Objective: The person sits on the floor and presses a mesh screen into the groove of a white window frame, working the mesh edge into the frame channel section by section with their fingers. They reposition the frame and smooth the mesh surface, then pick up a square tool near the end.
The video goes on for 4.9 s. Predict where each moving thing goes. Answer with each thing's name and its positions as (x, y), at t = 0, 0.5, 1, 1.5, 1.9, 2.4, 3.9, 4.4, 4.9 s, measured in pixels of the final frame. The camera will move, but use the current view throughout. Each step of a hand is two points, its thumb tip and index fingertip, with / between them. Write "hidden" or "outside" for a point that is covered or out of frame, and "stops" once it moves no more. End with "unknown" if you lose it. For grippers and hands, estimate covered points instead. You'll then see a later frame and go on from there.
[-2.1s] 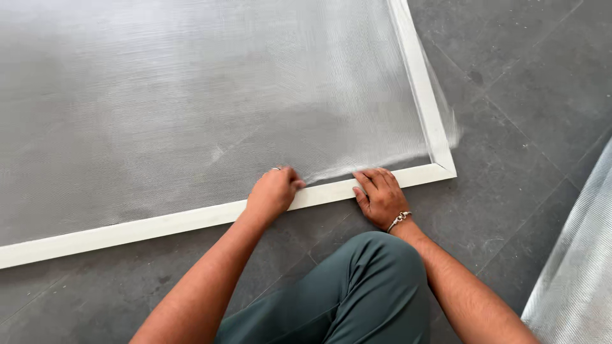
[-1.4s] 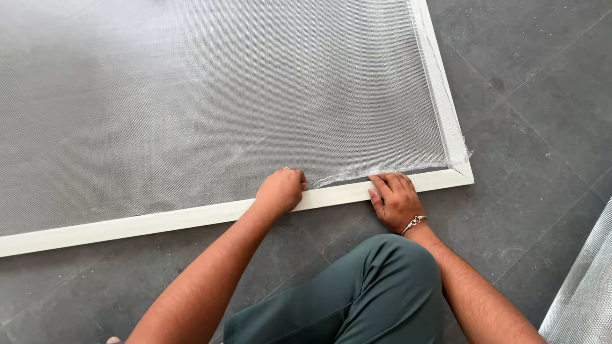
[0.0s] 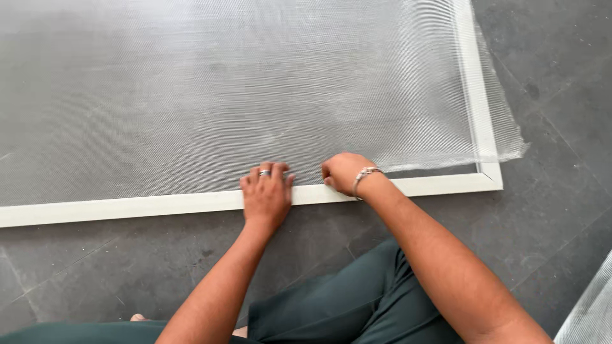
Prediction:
wire mesh screen sheet: (253, 72) (246, 69) (213, 16) (199, 15) (217, 42) (228, 59) (236, 77) stops
left hand: (292, 177)/(285, 169) (285, 184)/(279, 171) (285, 180)/(276, 152) (286, 179)/(277, 153) (265, 172)/(250, 142) stops
right hand: (328, 180)/(328, 178) (327, 175)/(326, 176) (326, 174)/(330, 176) (323, 172)/(324, 170) (323, 181)/(323, 181) (321, 179)/(320, 180) (308, 171)/(311, 166) (298, 184)/(299, 182) (291, 185)/(291, 185)

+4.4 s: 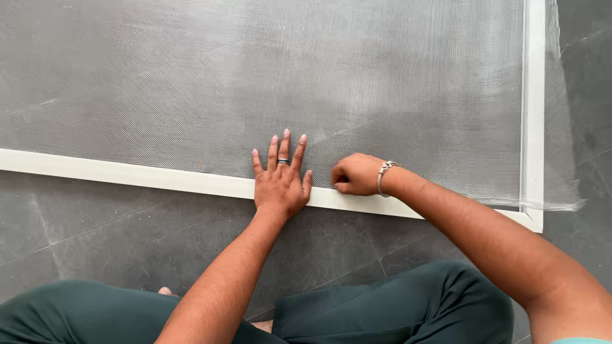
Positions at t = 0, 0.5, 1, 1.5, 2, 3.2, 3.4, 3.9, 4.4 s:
wire mesh screen sheet: (296, 62) (295, 65) (298, 62) (295, 61) (296, 63) (280, 16) (281, 14) (278, 30) (276, 48)
left hand: (309, 172)/(302, 136) (308, 171)/(301, 136) (309, 171)/(302, 136) (309, 171)/(301, 135) (308, 172)/(300, 136) (251, 162)/(246, 133) stops
right hand: (338, 188)/(339, 186) (332, 188)/(330, 188) (325, 185)/(326, 184) (324, 186)/(320, 187) (318, 175)/(322, 174) (313, 178)/(310, 180) stops

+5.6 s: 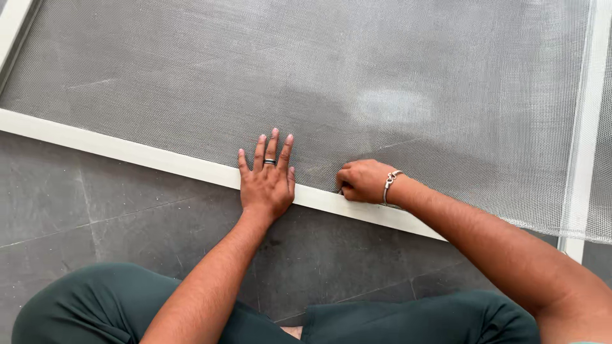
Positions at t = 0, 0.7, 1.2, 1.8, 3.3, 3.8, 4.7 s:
right hand: (345, 188)/(344, 188) (342, 192)/(341, 189) (340, 189)/(339, 186) (339, 188)/(337, 187) (325, 187)/(322, 184) (323, 184)/(320, 180) (315, 184)/(311, 182)

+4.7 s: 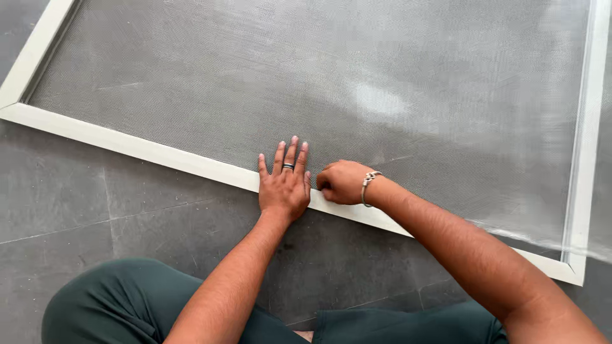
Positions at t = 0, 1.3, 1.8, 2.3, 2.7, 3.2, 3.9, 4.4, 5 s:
wire mesh screen sheet: (339, 67) (344, 68) (346, 67) (351, 100) (337, 114) (332, 116) (345, 93) (365, 112) (343, 128)
white window frame: (315, 200) (315, 200) (306, 196) (305, 226) (300, 229) (299, 228) (305, 226) (303, 223) (313, 231)
left hand: (307, 173)/(303, 143) (307, 173)/(303, 143) (295, 182)/(290, 171) (273, 229)/(271, 204) (281, 235)/(277, 212) (283, 241)/(275, 211) (282, 228)/(286, 209) (264, 226)/(255, 201) outside
right hand: (326, 192)/(323, 190) (324, 186)/(321, 183) (332, 189)/(329, 187) (344, 221)/(341, 219) (347, 215)/(343, 212) (334, 226)/(329, 218) (318, 239)/(323, 219) (325, 237)/(332, 205) (329, 244)/(334, 225)

